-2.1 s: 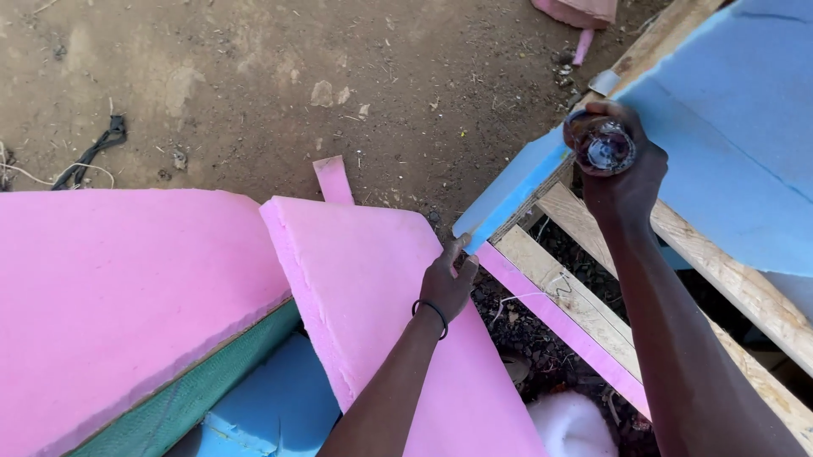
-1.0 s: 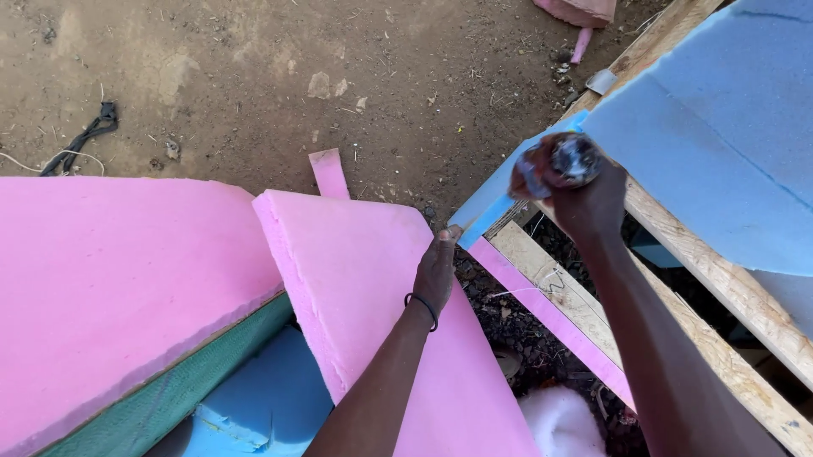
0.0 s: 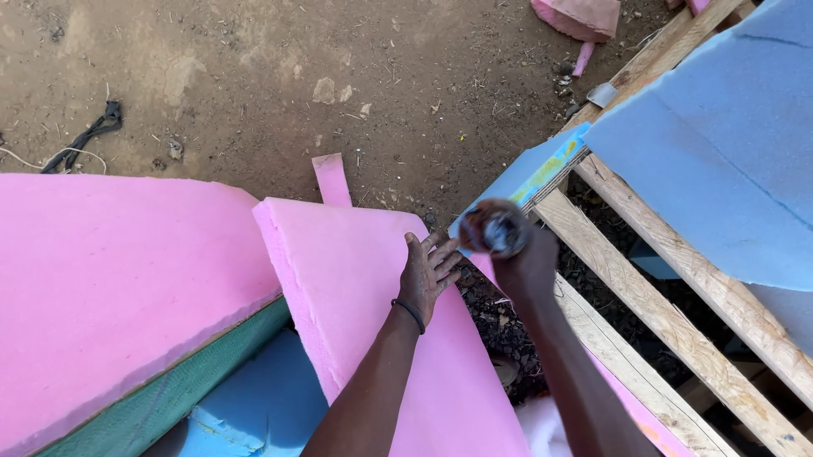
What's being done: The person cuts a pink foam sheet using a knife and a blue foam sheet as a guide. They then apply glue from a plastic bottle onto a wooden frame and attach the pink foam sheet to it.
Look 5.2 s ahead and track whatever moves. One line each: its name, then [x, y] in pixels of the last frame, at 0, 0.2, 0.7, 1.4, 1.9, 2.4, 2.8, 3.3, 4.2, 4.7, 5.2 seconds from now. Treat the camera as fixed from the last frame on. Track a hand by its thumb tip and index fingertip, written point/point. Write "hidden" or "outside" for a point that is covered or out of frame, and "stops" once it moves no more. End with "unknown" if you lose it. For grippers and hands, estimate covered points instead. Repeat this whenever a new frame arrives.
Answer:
plastic glue bottle: [492, 228] [509, 268] [508, 308] [603, 408] [602, 395] [605, 405] [642, 453] [626, 404] [537, 283] outside outside
left hand: [404, 232]/[437, 235] [402, 232]/[436, 235] [405, 230]/[433, 237] [447, 268]/[460, 282] [463, 303]/[463, 317] [472, 341]/[462, 348] [481, 351]/[467, 354] [522, 321]/[513, 331] [474, 325]/[484, 328] [568, 341]/[554, 338] [662, 360]/[648, 304]
right hand: [477, 235]/[482, 220] [484, 279]/[502, 242] [482, 301]/[503, 271] [584, 394]/[629, 392] [620, 405]/[623, 383] [614, 414]/[619, 389] [619, 440]/[666, 449] [667, 441]/[662, 420] [535, 275]/[560, 247] outside outside

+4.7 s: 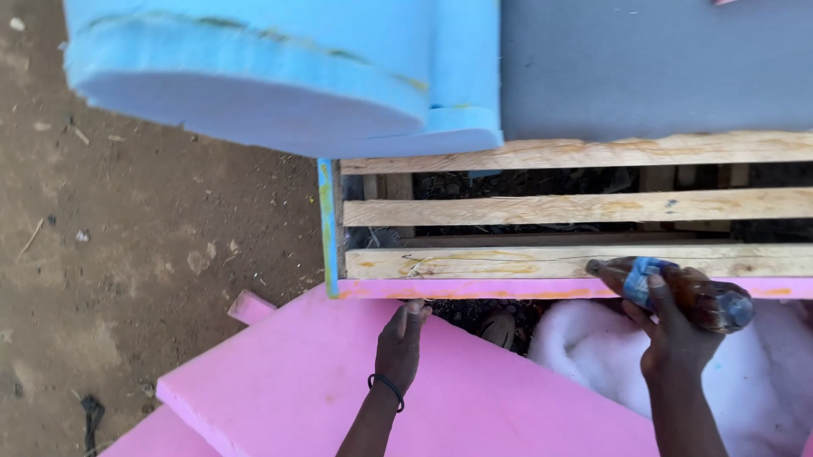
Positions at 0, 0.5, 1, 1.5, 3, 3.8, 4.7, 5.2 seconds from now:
plastic glue bottle: [673, 291] [805, 307] [696, 305] outside [780, 204] [407, 210] [406, 208] [372, 193]
left hand: [413, 308]/[427, 305] [521, 244]/[486, 210] [509, 253]/[479, 218] [502, 257]/[471, 217] [512, 261]/[487, 215] [430, 307]/[429, 287] [373, 331]/[373, 309] [386, 331]/[388, 308]
right hand: [652, 278]/[683, 276] [780, 298]/outside [720, 288]/[697, 275] [795, 291]/outside [762, 206]/[781, 204] [390, 205]/[396, 184] [400, 218]/[389, 180] [382, 200]/[346, 168]

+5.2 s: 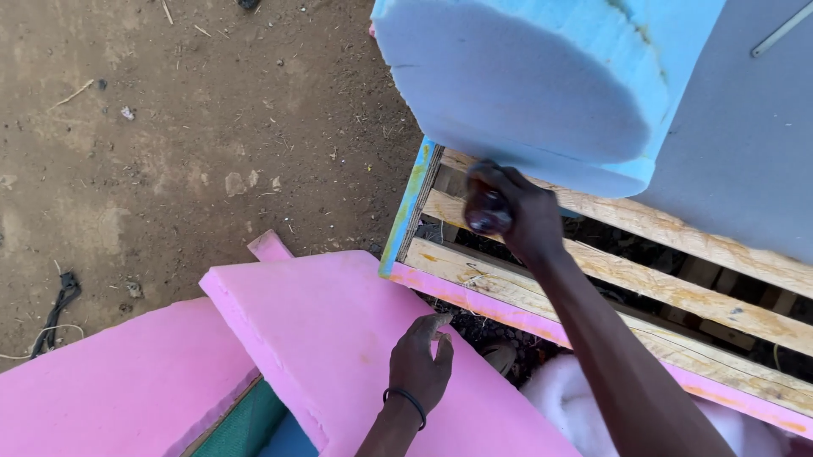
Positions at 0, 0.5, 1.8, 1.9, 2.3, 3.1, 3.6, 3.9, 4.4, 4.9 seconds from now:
plastic glue bottle: [488, 203] [581, 236] outside outside outside outside outside outside outside outside
left hand: [443, 339]/[449, 316] [447, 342]/[455, 317] [593, 381]/[598, 363] [600, 391]/[606, 374] [596, 420]/[599, 407] [616, 451]/[617, 434] outside/[614, 447] outside/[609, 443] outside/[603, 454] outside
right hand: [491, 213]/[476, 171] [581, 249]/[578, 201] outside outside outside outside outside outside outside outside

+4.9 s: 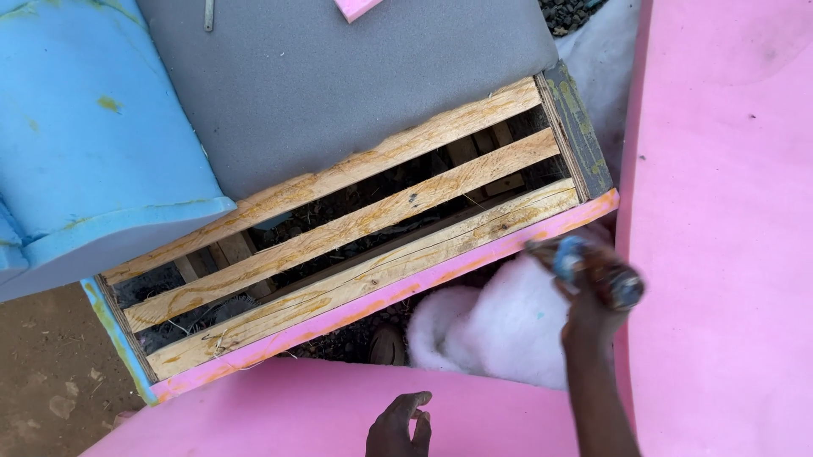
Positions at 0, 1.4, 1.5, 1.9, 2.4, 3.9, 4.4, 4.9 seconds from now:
plastic glue bottle: [588, 268] [498, 282] [509, 280] [404, 318] [297, 343] [315, 334] [372, 343] [511, 144]
left hand: [422, 415]/[429, 395] [392, 441]/[394, 420] [390, 446]/[393, 425] [368, 453]/[371, 430] outside/[316, 439] unknown
right hand: [573, 264]/[594, 258] [487, 295]/[510, 281] [483, 283]/[514, 270] [375, 338]/[392, 307] [248, 369]/[266, 336] [243, 348]/[272, 339] [324, 352]/[335, 346] [487, 136]/[483, 132]

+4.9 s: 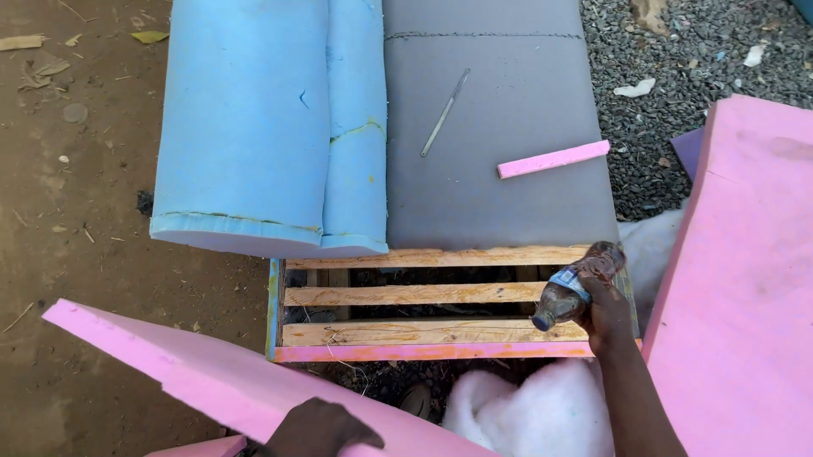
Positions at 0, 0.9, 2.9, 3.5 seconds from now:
plastic glue bottle: [578, 286] [457, 161] [452, 116] [452, 116]
cut pink foam sheet: hidden [455, 375] [490, 364] [460, 321]
large pink foam sheet: [739, 286] [739, 286] outside hidden
right hand: [578, 279]/[574, 276] [479, 171]/[502, 177] [777, 402]/[783, 390] [596, 324]/[604, 328]

